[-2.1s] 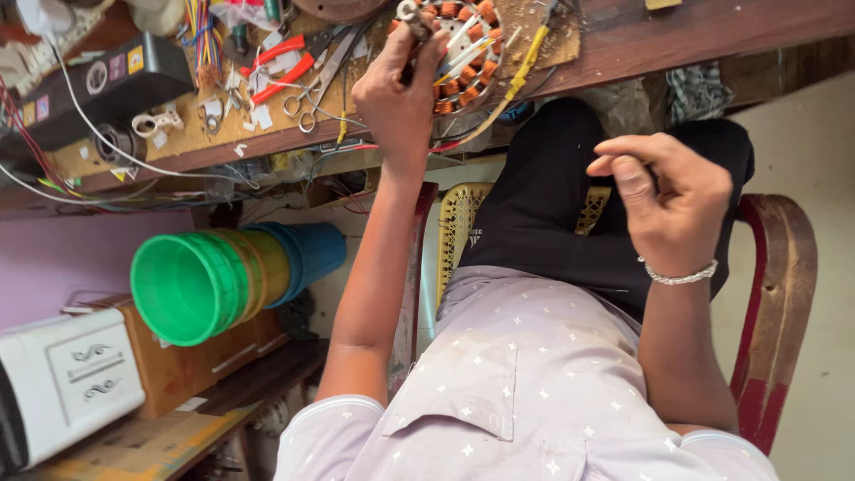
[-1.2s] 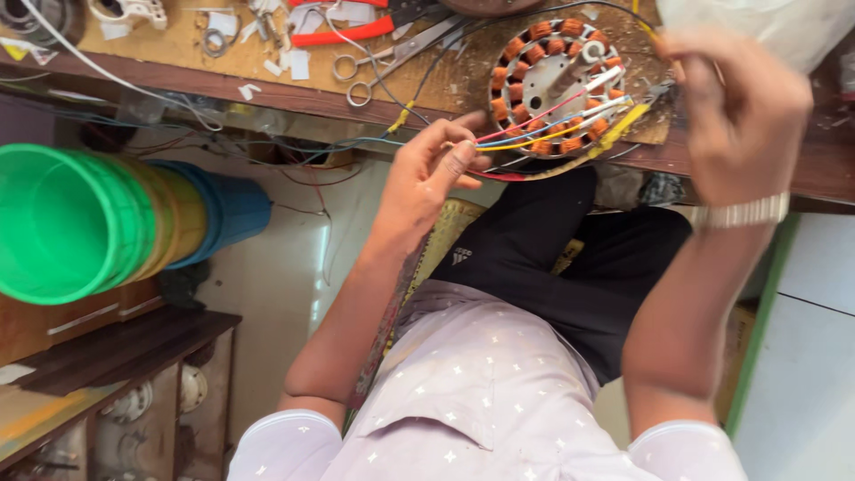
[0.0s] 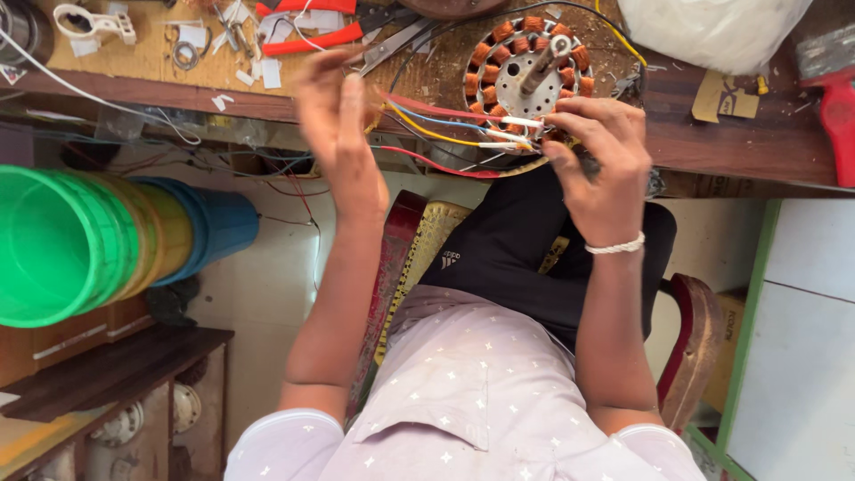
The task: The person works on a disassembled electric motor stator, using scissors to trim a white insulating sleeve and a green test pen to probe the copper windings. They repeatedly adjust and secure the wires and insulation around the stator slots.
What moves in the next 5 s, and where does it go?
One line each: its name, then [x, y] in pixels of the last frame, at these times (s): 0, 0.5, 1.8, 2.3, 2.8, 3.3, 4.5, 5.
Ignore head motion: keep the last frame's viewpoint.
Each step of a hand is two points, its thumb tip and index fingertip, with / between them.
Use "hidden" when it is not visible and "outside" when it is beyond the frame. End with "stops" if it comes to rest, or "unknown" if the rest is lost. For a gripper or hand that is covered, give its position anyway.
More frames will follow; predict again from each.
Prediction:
copper-wound stator with lead wires: [528, 83] [538, 85] [555, 85] [551, 86] [550, 85] stops
left hand: [353, 76]/[335, 46] [534, 143]/[538, 117] [527, 138]/[546, 113] [522, 130]/[538, 106] [529, 125]/[529, 108] [528, 125]/[525, 110] [528, 134]/[540, 115] [527, 130]/[527, 115]
right hand: [545, 137]/[555, 113] [537, 144]/[546, 119] [545, 137]/[555, 127] [538, 134]/[571, 100] [534, 135]/[553, 116] [537, 120]/[554, 114] [533, 139]/[548, 121] [535, 134]/[552, 114]

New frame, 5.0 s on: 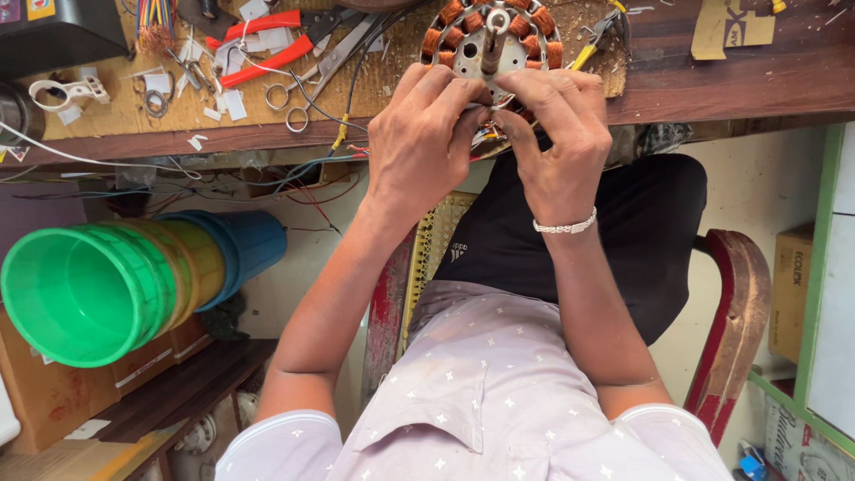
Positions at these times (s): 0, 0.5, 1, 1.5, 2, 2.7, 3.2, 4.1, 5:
copper-wound stator with lead wires: [490, 56] [491, 60] [488, 61] [492, 53] [494, 42] [491, 40] [494, 37] [493, 43] [495, 54]
left hand: [483, 109]/[478, 93] [486, 113]/[478, 95] [487, 116]/[478, 99] [489, 111]/[479, 97] [493, 104]/[483, 91] [482, 94]/[473, 86] [481, 89]/[473, 80] [479, 114]/[468, 106] [492, 116]/[493, 89]
right hand: [494, 111]/[505, 87] [492, 112]/[501, 100] [497, 114]/[507, 102] [497, 120]/[523, 59] [497, 105]/[510, 88] [489, 111]/[511, 83] [488, 91]/[501, 79] [485, 103]/[505, 93] [532, 131]/[552, 108]

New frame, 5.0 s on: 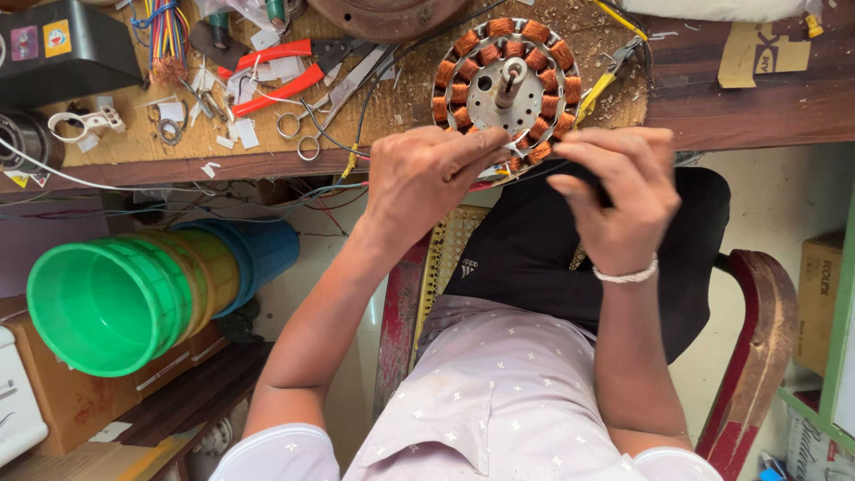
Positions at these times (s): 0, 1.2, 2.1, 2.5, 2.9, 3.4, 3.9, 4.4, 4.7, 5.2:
left hand: [502, 153]/[504, 128] [471, 154]/[475, 132] [479, 172]/[479, 157] [494, 166]/[493, 126] [483, 156]/[480, 142] [494, 160]/[492, 133] [478, 143]/[481, 126] [466, 168]/[460, 151] [483, 161]/[477, 143] [486, 154]/[480, 135]
right hand: [542, 170]/[563, 148] [518, 163]/[528, 148] [533, 179]/[535, 161] [498, 196]/[501, 156] [548, 162]/[552, 140] [499, 149]/[507, 134] [492, 153]/[504, 130] [492, 142]/[504, 136] [488, 146]/[503, 136] [499, 149]/[504, 137]

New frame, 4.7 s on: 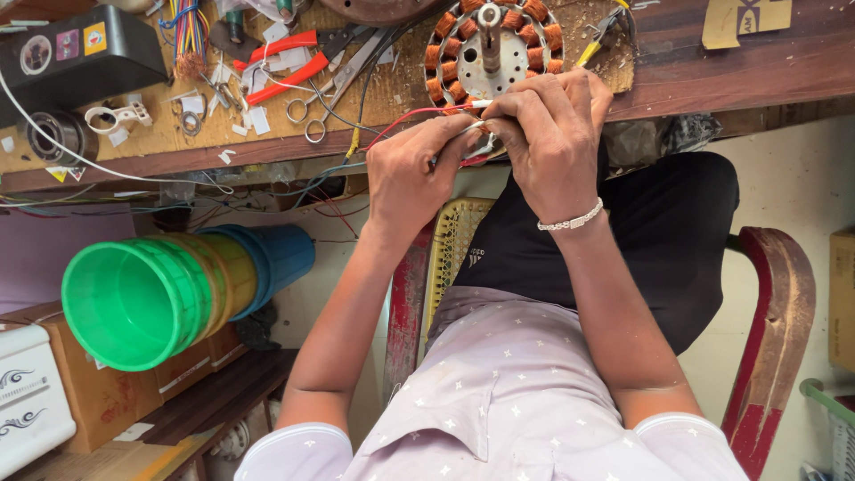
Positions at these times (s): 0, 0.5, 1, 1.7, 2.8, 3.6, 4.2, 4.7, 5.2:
copper-wound stator with lead wires: [493, 63] [491, 65] [490, 70] [500, 62] [511, 66] [507, 66] [507, 65] [503, 66] [511, 64]
left hand: [477, 134]/[470, 116] [480, 128]/[473, 109] [446, 143]/[443, 137] [452, 141]/[448, 134] [479, 155]/[472, 138] [474, 143]/[465, 127] [478, 148]/[475, 137] [470, 143]/[465, 134] [479, 147]/[474, 135]
right hand: [481, 119]/[495, 108] [491, 120]/[495, 108] [578, 96]/[567, 93] [499, 138]/[507, 122] [488, 143]/[493, 134] [478, 149]/[489, 125] [496, 149]/[500, 139] [476, 155]/[494, 126] [483, 145]/[492, 132]

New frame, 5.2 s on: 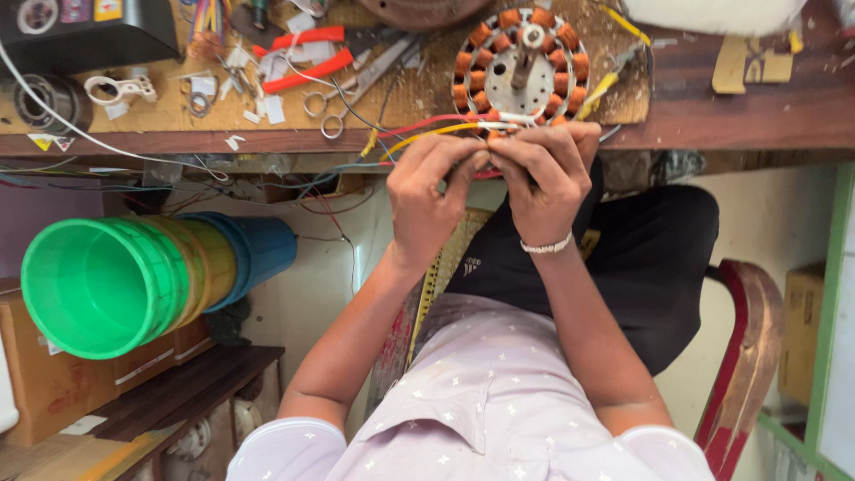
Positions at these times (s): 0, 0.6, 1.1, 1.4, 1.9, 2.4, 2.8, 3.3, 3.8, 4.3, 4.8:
copper-wound stator with lead wires: [520, 79] [520, 75] [515, 77] [510, 79] [512, 83] [513, 88] [515, 87] [477, 70] stops
tan printed piece of sandpaper: [748, 67] [748, 67] [748, 67] [748, 67] [748, 67] [748, 67] [748, 67] [748, 67] [679, 95] [567, 206] [304, 144]
left hand: [485, 153]/[482, 141] [475, 164]/[473, 144] [478, 169]/[468, 154] [475, 168]/[478, 158] [489, 153]/[486, 131] [495, 141]/[498, 115] [480, 148]/[482, 129] [466, 166]/[450, 128] [574, 306]/[576, 287] [554, 270]/[556, 226] [307, 155]/[326, 145]
right hand: [487, 152]/[498, 141] [493, 146]/[501, 140] [490, 149]/[498, 144] [486, 150]/[496, 143] [523, 149]/[536, 136] [581, 155]/[586, 148] [539, 157]/[570, 141] [752, 105]/[752, 112] [643, 170]/[701, 111] [587, 214]/[595, 216] [524, 227]/[526, 211]

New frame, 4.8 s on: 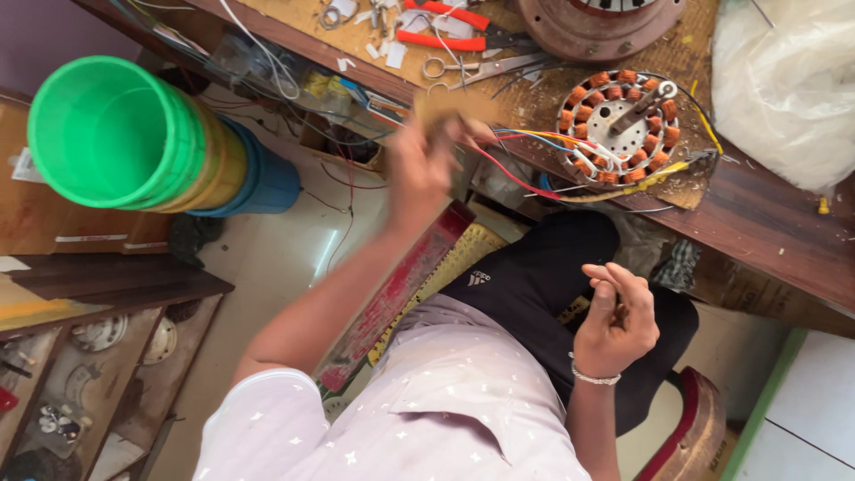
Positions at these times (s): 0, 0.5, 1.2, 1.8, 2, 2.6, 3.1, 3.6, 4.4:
steel scissors: [481, 69] [487, 77] [464, 114] [533, 155] [394, 253] [423, 271] [498, 237] [613, 316] [649, 320]
tan printed piece of sandpaper: [448, 114] [468, 103] [433, 154] [366, 161] [288, 101] [333, 98] [461, 86] [689, 180] [706, 242]
left hand: [456, 124]/[469, 124] [462, 114]/[461, 95] [417, 170]/[431, 147] [354, 168]/[384, 164] [285, 122]/[309, 109] [347, 116]/[361, 127] [462, 103]/[488, 119] [673, 206]/[689, 217] [685, 249]/[687, 241]
right hand: [603, 274]/[613, 261] [590, 262]/[583, 258] [548, 232]/[492, 173] [525, 169]/[506, 184] [401, 232]/[402, 234] [428, 283]/[447, 266] [523, 276]/[546, 241] [620, 352]/[648, 287] [596, 396]/[588, 326]

